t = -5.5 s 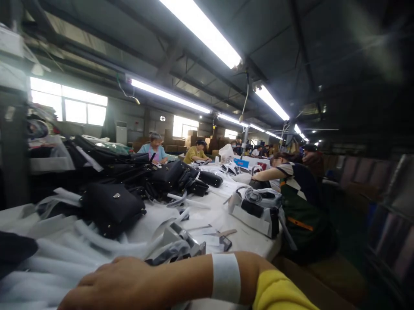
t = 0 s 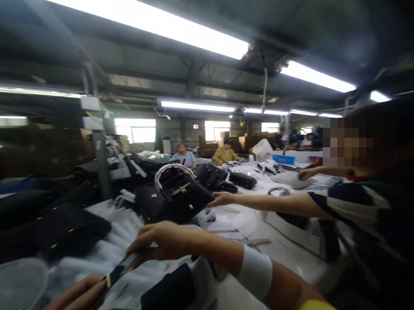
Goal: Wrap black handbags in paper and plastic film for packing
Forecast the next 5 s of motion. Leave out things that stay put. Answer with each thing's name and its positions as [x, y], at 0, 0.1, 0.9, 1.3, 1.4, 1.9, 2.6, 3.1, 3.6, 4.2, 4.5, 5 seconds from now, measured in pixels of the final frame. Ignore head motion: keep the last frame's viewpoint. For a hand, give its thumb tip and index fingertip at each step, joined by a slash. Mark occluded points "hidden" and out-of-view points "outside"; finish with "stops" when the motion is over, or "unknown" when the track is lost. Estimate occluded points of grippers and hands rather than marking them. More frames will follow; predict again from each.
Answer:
black handbag with gold-buckled strap and white wrapping: [165, 288] [161, 297] [148, 299] outside outside outside outside [140, 304] [149, 294] outside outside [144, 309]
right hand: [135, 268]/[130, 255] [137, 269]/[131, 255] [136, 258]/[123, 253] [129, 268]/[115, 259] [129, 264]/[115, 262] [134, 248]/[125, 248] [137, 247]/[130, 245] [152, 237]/[148, 234] [167, 225]/[155, 217] [118, 292]/[117, 292] [116, 293]/[106, 290] [126, 254]/[117, 246]

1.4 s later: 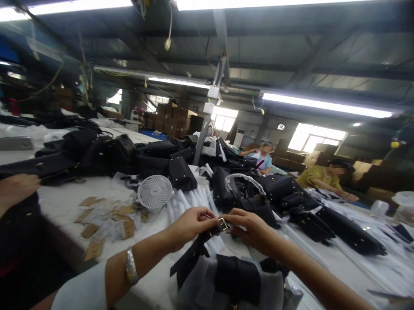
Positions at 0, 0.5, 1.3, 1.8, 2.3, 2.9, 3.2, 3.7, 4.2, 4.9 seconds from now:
black handbag with gold-buckled strap and white wrapping: [230, 279] [219, 278] [218, 273] [230, 269] [237, 268] [226, 272] [227, 273] [233, 276] [236, 277] [244, 274]
left hand: [221, 220]/[218, 223] [195, 252]/[204, 235] [189, 243]/[194, 241] [187, 245]/[188, 246] [191, 239]/[190, 244] [190, 244]/[193, 246] [206, 239]/[204, 234] [206, 244]/[203, 234] [208, 245]/[204, 236] [213, 243]/[208, 232]
right hand: [227, 231]/[217, 221] [229, 220]/[222, 215] [232, 222]/[225, 216] [247, 224]/[241, 218] [260, 224]/[250, 207] [211, 241]/[210, 240] [212, 242]/[205, 233] [225, 221]/[221, 210] [227, 210]/[222, 207] [230, 178]/[227, 177]

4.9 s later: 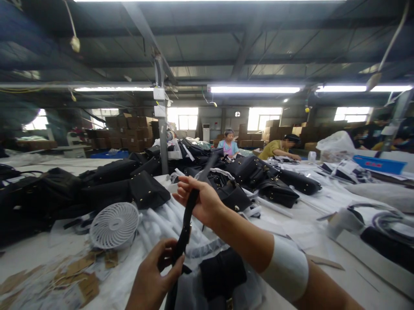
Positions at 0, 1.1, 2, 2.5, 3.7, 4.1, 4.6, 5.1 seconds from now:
left hand: [185, 257]/[179, 247] [186, 252]/[178, 247] [189, 245]/[182, 240] [192, 245]/[186, 240] [196, 241]/[197, 240] stops
right hand: [183, 182]/[179, 183] [194, 254]/[189, 248] [200, 213]/[192, 226] [210, 193]/[200, 198] [214, 211]/[208, 217] [218, 211]/[214, 214] [214, 214]/[209, 222] [212, 214]/[202, 220]

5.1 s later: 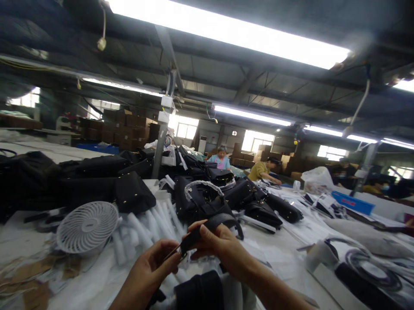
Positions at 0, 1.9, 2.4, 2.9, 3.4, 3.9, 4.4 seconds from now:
black handbag with gold-buckled strap and white wrapping: [197, 291] [201, 307] [194, 302] [191, 299] [185, 301] [184, 300] [177, 304]
right hand: [202, 226]/[190, 231] [166, 263]/[167, 260] [194, 219]/[195, 220] [189, 226]/[187, 226] [183, 232]/[185, 235] [185, 234]/[185, 235] [170, 243]/[175, 252]

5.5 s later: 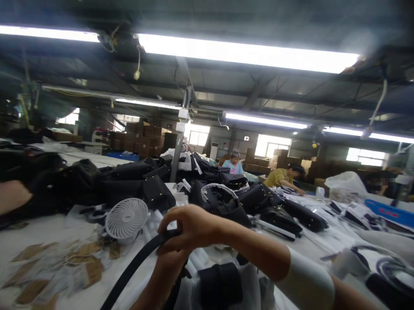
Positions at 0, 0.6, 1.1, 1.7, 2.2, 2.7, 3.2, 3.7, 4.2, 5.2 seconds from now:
black handbag with gold-buckled strap and white wrapping: [217, 284] [218, 272] [215, 273] [217, 277] [213, 280] [206, 285] [194, 292] [195, 288] [199, 287] [200, 288]
right hand: [161, 258]/[162, 238] [171, 182]/[156, 188] [200, 209]/[203, 221] [198, 247]/[206, 247] [191, 265]/[188, 246] [197, 256]/[196, 242] [193, 248]/[190, 239] [189, 254]/[186, 242] [200, 235]/[195, 228] [202, 238]/[194, 229]

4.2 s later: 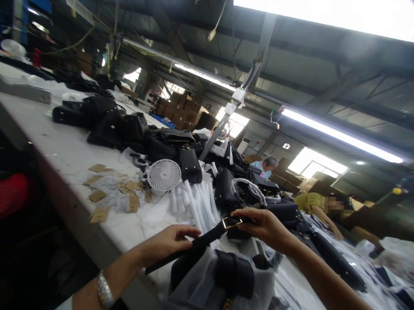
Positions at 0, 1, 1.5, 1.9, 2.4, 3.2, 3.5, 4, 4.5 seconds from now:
black handbag with gold-buckled strap and white wrapping: [225, 274] [226, 275] [239, 278] [241, 279] [250, 284] [251, 282] [242, 281] [234, 280] [237, 281]
left hand: [196, 247]/[203, 236] [199, 244]/[197, 244] [219, 219]/[214, 214] [203, 238]/[205, 229] [205, 245]/[196, 253] [231, 238]/[226, 228] [224, 256]/[222, 242] [222, 254]/[220, 245] [220, 257]/[218, 245]
right hand: [238, 227]/[231, 216] [239, 230]/[231, 218] [224, 230]/[214, 204] [244, 214]/[230, 200] [243, 226]/[237, 198] [258, 242]/[248, 224] [248, 246]/[243, 233] [235, 255]/[232, 246] [232, 253]/[228, 249]

